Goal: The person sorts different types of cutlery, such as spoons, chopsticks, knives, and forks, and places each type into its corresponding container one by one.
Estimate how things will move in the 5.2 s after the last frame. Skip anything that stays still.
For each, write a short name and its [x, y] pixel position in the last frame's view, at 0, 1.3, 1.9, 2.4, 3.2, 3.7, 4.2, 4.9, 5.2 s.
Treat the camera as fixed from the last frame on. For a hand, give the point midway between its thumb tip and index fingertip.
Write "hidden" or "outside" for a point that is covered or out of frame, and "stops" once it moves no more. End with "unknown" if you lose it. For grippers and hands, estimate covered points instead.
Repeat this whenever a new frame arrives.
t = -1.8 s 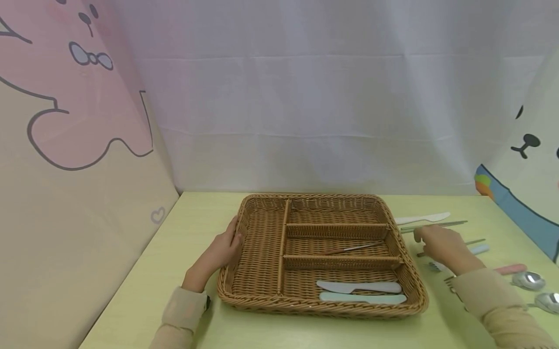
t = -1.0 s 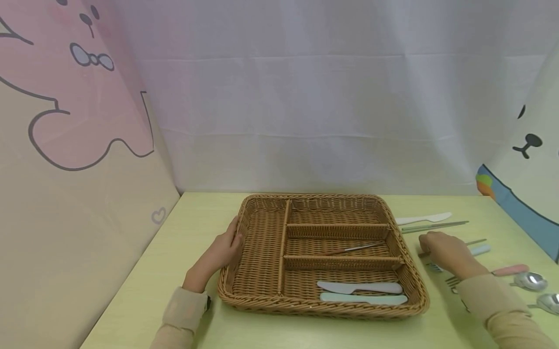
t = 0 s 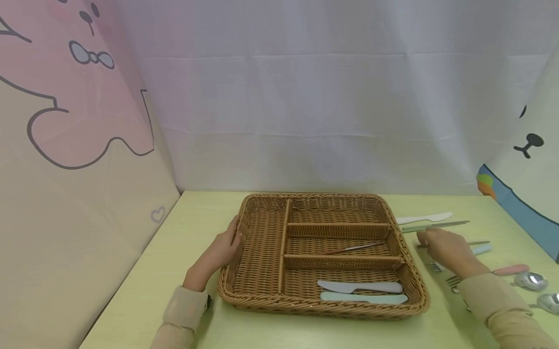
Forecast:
metal chopstick with red-brown handle: [463, 244] [453, 229] [423, 221] [400, 221] [367, 234] [358, 239] [364, 245] [370, 245] [370, 244]
right hand: [424, 246] [410, 228] [388, 225] [363, 230] [329, 246] [318, 252] [320, 244] [317, 248] [318, 250]

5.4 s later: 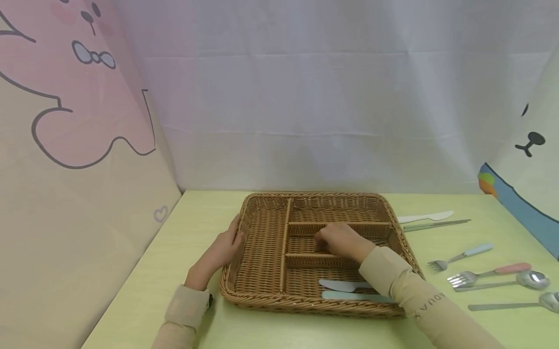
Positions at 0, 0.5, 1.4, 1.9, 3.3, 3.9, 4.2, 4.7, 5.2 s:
metal chopstick with red-brown handle: [372, 242] [350, 245] stops
small fork with light blue handle: [462, 255] [462, 255] [462, 255] [462, 255] [462, 255] [454, 258] [454, 256] [452, 253] [449, 249]
right hand: [318, 250] [323, 242] [355, 227] [380, 225] [454, 253] [460, 258] [459, 258] [453, 254] [451, 252]

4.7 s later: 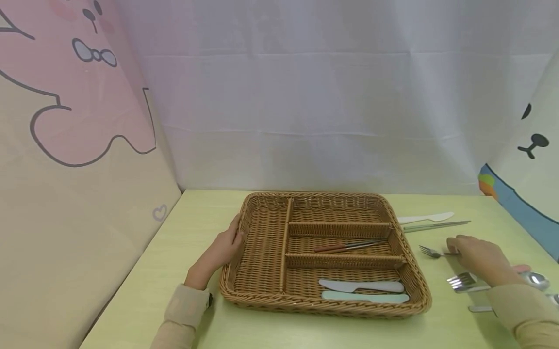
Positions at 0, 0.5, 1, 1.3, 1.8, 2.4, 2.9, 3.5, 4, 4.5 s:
small fork with light blue handle: [453, 254] [450, 250] [447, 242] [434, 231] [415, 221] [388, 214] [375, 213] [359, 214] [351, 211] [343, 211]
right hand: [453, 256] [451, 253] [450, 242] [443, 232] [416, 217] [382, 217] [371, 209] [354, 209] [345, 210] [337, 211]

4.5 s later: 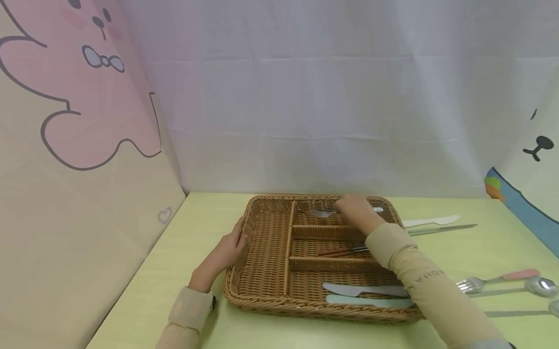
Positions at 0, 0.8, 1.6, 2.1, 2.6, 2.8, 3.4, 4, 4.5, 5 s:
small fork with light blue handle: [345, 211] [341, 220] [340, 225] hidden hidden hidden hidden hidden hidden hidden
silver metal chopstick: [443, 230] [443, 230] [443, 230] [443, 230] [443, 230] [443, 230] [443, 230] [443, 230] [443, 230] [456, 236]
right hand: [340, 214] [338, 218] [339, 221] [340, 218] [344, 213] [351, 209] [390, 204] [414, 222] [423, 235] [424, 237]

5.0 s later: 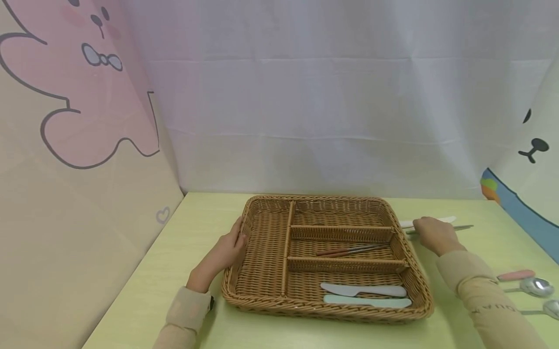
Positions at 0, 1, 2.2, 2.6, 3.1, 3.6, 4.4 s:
silver metal chopstick: [456, 228] [445, 237] [443, 233] [444, 231] [429, 225] [404, 224] [367, 235]
right hand: [421, 237] [419, 237] [414, 221] [413, 217] [391, 218] [365, 220] [334, 235]

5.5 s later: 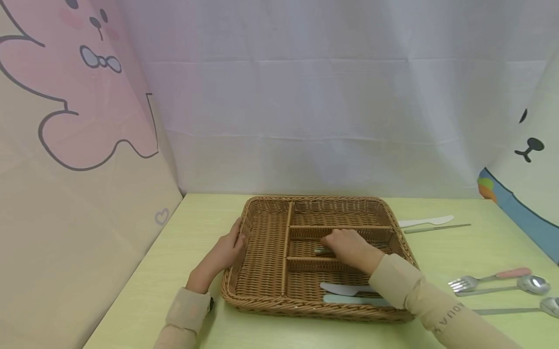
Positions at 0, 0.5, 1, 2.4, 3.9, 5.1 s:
right hand: [329, 250] [330, 253] [331, 256] [348, 229] [412, 227] [413, 234]

